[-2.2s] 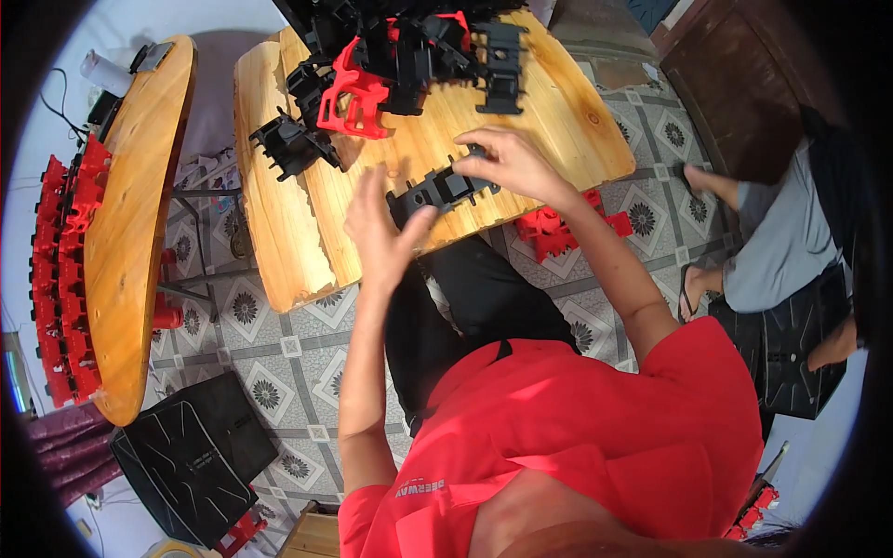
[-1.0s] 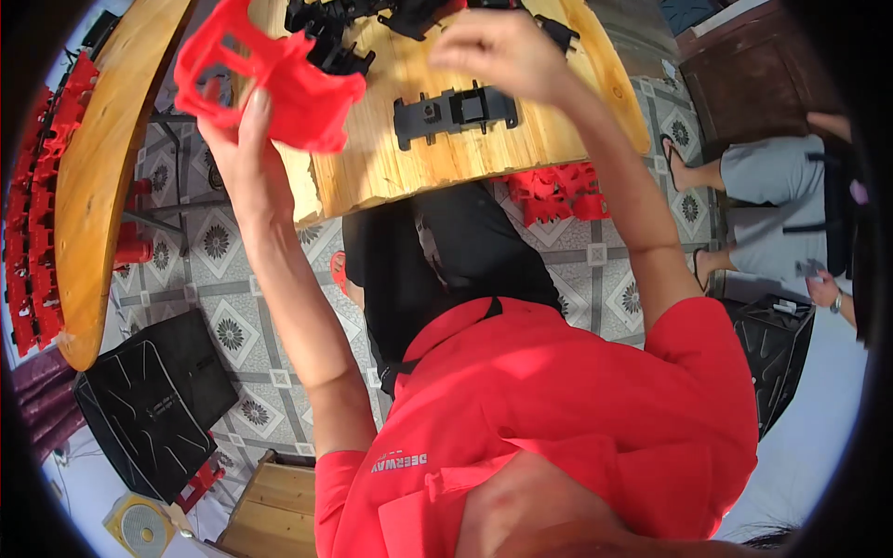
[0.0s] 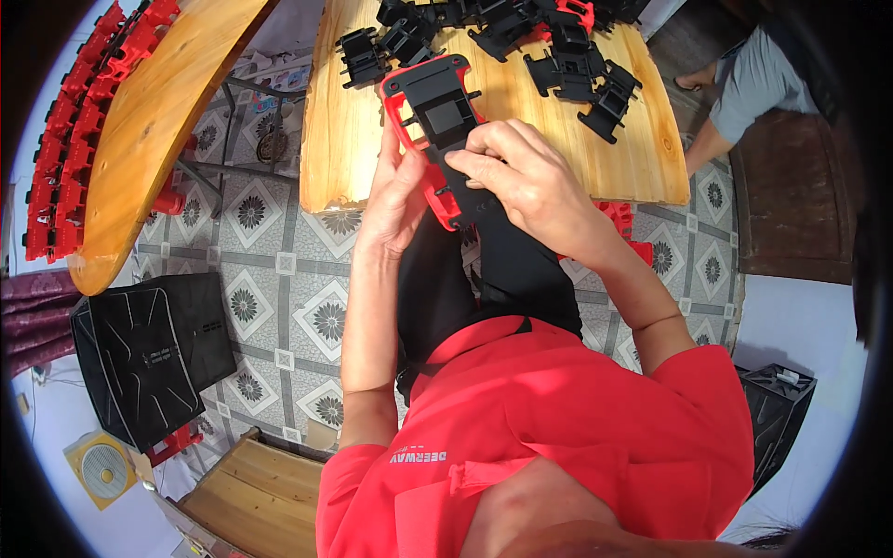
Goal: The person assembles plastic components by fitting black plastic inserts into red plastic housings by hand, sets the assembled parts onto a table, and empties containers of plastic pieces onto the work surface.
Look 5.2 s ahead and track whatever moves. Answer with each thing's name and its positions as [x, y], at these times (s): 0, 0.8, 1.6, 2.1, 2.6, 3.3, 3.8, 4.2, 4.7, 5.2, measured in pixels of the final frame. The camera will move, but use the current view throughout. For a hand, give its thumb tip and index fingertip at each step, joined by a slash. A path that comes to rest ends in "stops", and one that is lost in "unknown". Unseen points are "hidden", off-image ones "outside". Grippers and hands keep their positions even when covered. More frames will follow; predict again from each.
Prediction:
red plastic housing: [426, 156] [130, 83] [119, 86] stops
black plastic insert: [449, 135] [108, 73] [94, 80] stops
red plastic housing: hidden hidden hidden hidden hidden [636, 49] [651, 66] [659, 188] [448, 191] [454, 172]
black plastic insert: [610, 100] [610, 100] [610, 100] [610, 100] [610, 100] [610, 100] [610, 100] [610, 100] [643, 116] [597, 120]
red plastic housing: hidden hidden hidden hidden hidden [597, 24] [622, 32] [577, 43] stops
red plastic housing: hidden hidden hidden hidden hidden [512, 18] [524, 12] [506, 36] stops
left hand: [425, 144]/[400, 101] [89, 88]/[100, 78] unknown
right hand: [479, 179]/[464, 158] [525, 138]/[520, 90] unknown

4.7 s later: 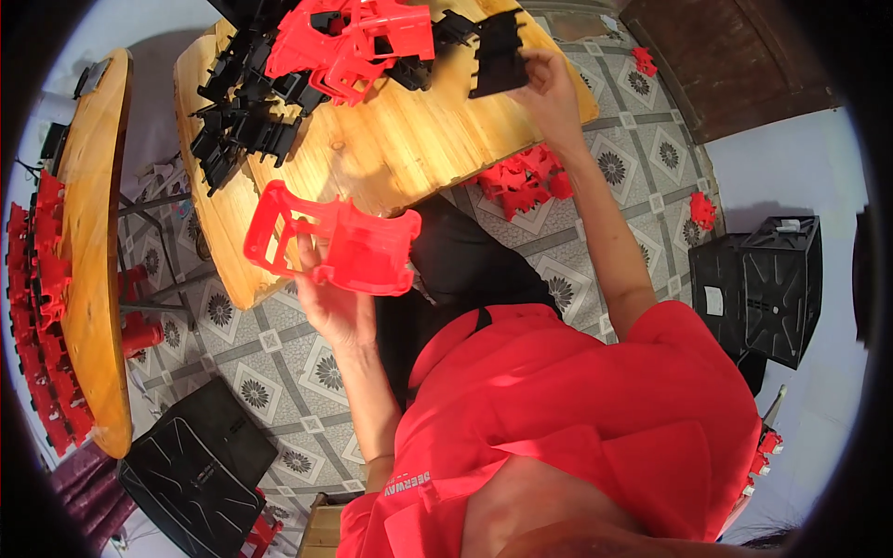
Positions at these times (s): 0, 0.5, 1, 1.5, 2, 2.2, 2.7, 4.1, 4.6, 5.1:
red plastic housing: [335, 241] [332, 220] [335, 201] [326, 236] [270, 252] [93, 364] [64, 293] hidden hidden hidden
black plastic insert: [498, 54] [460, 82] [390, 159] [320, 199] [283, 250] [73, 352] [51, 296] hidden hidden hidden
red plastic housing: [391, 31] [391, 31] [391, 31] [391, 31] [391, 31] [391, 31] [391, 31] [391, 31] [398, 6] [400, 148]
left hand: [297, 273]/[301, 224] [288, 244]/[288, 204] [301, 228]/[274, 197] [287, 231]/[280, 194] [289, 268]/[202, 264] [65, 382]/[73, 384] [42, 321]/[61, 344] [37, 319]/[28, 372] [358, 77]/[356, 31] [439, 299]/[254, 255]
right hand: [504, 84]/[512, 52] [478, 67]/[458, 57] [436, 178]/[443, 153] [357, 231]/[365, 200] [345, 251]/[320, 186] [360, 193]/[334, 140] [427, 226]/[409, 204] [91, 320]/[79, 301] [412, 26]/[408, 22] [462, 184]/[444, 179]

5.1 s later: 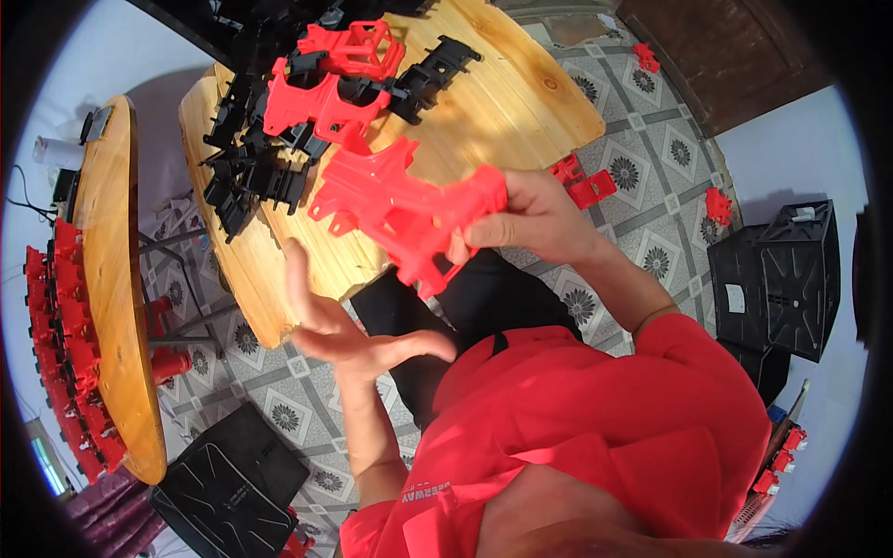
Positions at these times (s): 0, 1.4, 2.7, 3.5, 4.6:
red plastic housing: [405, 209] [356, 248] [377, 251] [282, 246] [283, 244]
black plastic insert: [433, 77] [433, 77] [362, 237] [271, 235] [276, 231]
red plastic housing: [324, 103] [324, 103] [324, 103] [309, 107] [441, 265]
left hand: [455, 344]/[279, 334] [306, 284]/[313, 245] [328, 277]/[300, 238] [237, 253]/[244, 231] [414, 272]/[409, 215]
right hand: [467, 242]/[451, 235] [539, 73]/[529, 56] [395, 260]/[408, 238] [331, 156]/[339, 82] [422, 121]/[414, 103]

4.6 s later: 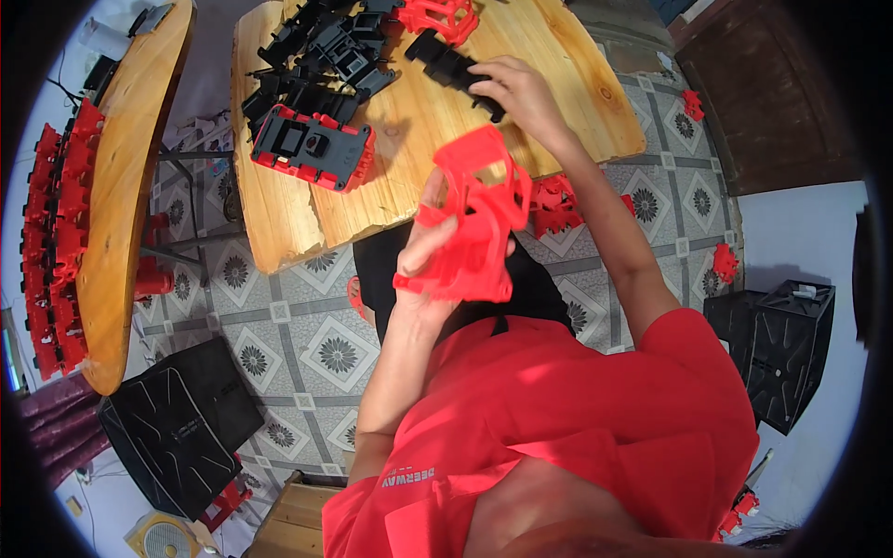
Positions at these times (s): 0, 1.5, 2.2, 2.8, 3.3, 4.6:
red plastic housing: [467, 220] [380, 255] [290, 178] [268, 197] stops
black plastic insert: [455, 73] [411, 250] [282, 165] [269, 185] stops
red plastic housing: [438, 17] [438, 17] [438, 17] outside [262, 72] [302, 158]
left hand: [445, 214]/[448, 165] [421, 269]/[323, 247] [251, 177]/[235, 200] [443, 82]/outside [260, 67]/[195, 68] [264, 166]/[260, 120]
right hand: [477, 88]/[474, 70] [442, 258]/[416, 188] [439, 115]/[423, 41] [525, 23]/outside outside [393, 160]/[392, 120]

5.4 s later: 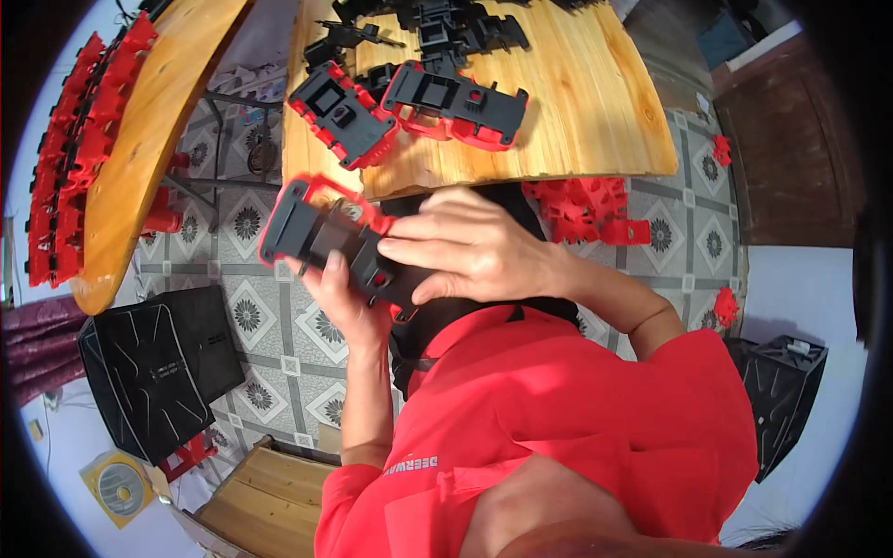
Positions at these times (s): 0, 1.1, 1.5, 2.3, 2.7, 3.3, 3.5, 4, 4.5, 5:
red plastic housing: [452, 123] [392, 80] [230, 177] outside outside hidden hidden hidden hidden hidden
black plastic insert: [456, 99] [391, 59] [221, 163] outside outside hidden hidden hidden hidden hidden
red plastic housing: [339, 124] [350, 122] [225, 212] outside outside hidden hidden hidden hidden hidden
black plastic insert: [343, 113] [344, 102] [213, 204] outside outside hidden hidden hidden hidden hidden
red plastic housing: [339, 223] [301, 158] [201, 287] outside outside hidden hidden hidden hidden hidden
black plastic insert: [339, 250] [295, 142] [194, 266] outside outside hidden hidden hidden hidden hidden
left hand: [325, 245]/[298, 209] [293, 135]/[273, 136] [187, 273]/[172, 269] outside outside outside [227, 501]/[217, 501] [215, 435]/[194, 447] [441, 143]/[404, 104] [465, 138]/[422, 97]
right hand: [419, 285]/[403, 226] [414, 108]/[430, 56] [289, 167]/[272, 116] outside outside [320, 489]/[308, 497] [345, 415]/[334, 425] [477, 92]/[493, 54] [569, 66]/[586, 44] outside

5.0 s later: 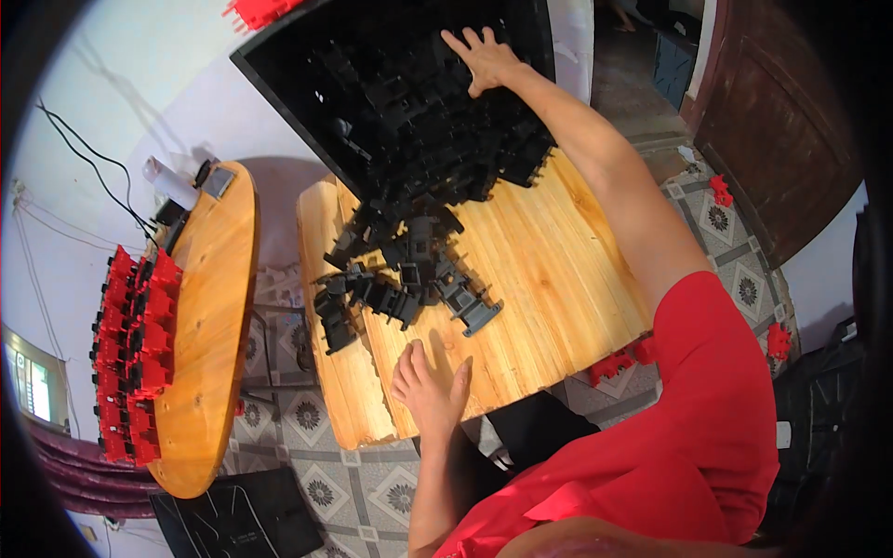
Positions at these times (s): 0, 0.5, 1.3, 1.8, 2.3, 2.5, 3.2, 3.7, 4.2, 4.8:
row of red plastic housings: outside outside outside outside outside outside [269, 386] [398, 379] [395, 402] [395, 402]
red plastic housing: hidden hidden hidden hidden hidden hidden [405, 285] [455, 326] [503, 315] [461, 393]
left hand: [464, 367]/[416, 344] [467, 371]/[422, 349] [445, 327]/[372, 311] [436, 293]/[377, 274] outside outside [266, 397]/[177, 411] [383, 401]/[341, 390] [479, 372]/[450, 344] [406, 424]/[411, 371]
right hand: [476, 94]/[442, 38] [430, 80]/[412, 35] [474, 143]/[439, 129] [478, 257]/[436, 232] unknown

